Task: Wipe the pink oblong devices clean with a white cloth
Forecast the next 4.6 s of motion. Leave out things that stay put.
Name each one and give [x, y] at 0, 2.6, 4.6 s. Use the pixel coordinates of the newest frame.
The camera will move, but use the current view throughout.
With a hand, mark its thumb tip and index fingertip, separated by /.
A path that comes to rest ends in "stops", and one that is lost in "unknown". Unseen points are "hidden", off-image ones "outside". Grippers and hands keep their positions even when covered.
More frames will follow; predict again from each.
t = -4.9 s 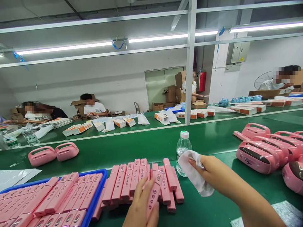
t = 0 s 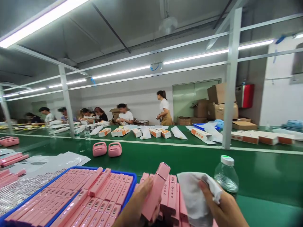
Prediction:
pink oblong device: [156, 192] [196, 194] [191, 191]
white cloth: [196, 195] [224, 196] [201, 187]
left hand: [153, 178]/[158, 190] [191, 180]/[205, 196] [190, 184]/[200, 190]
right hand: [201, 184]/[197, 186] [211, 187]/[204, 176] [194, 185]/[192, 170]

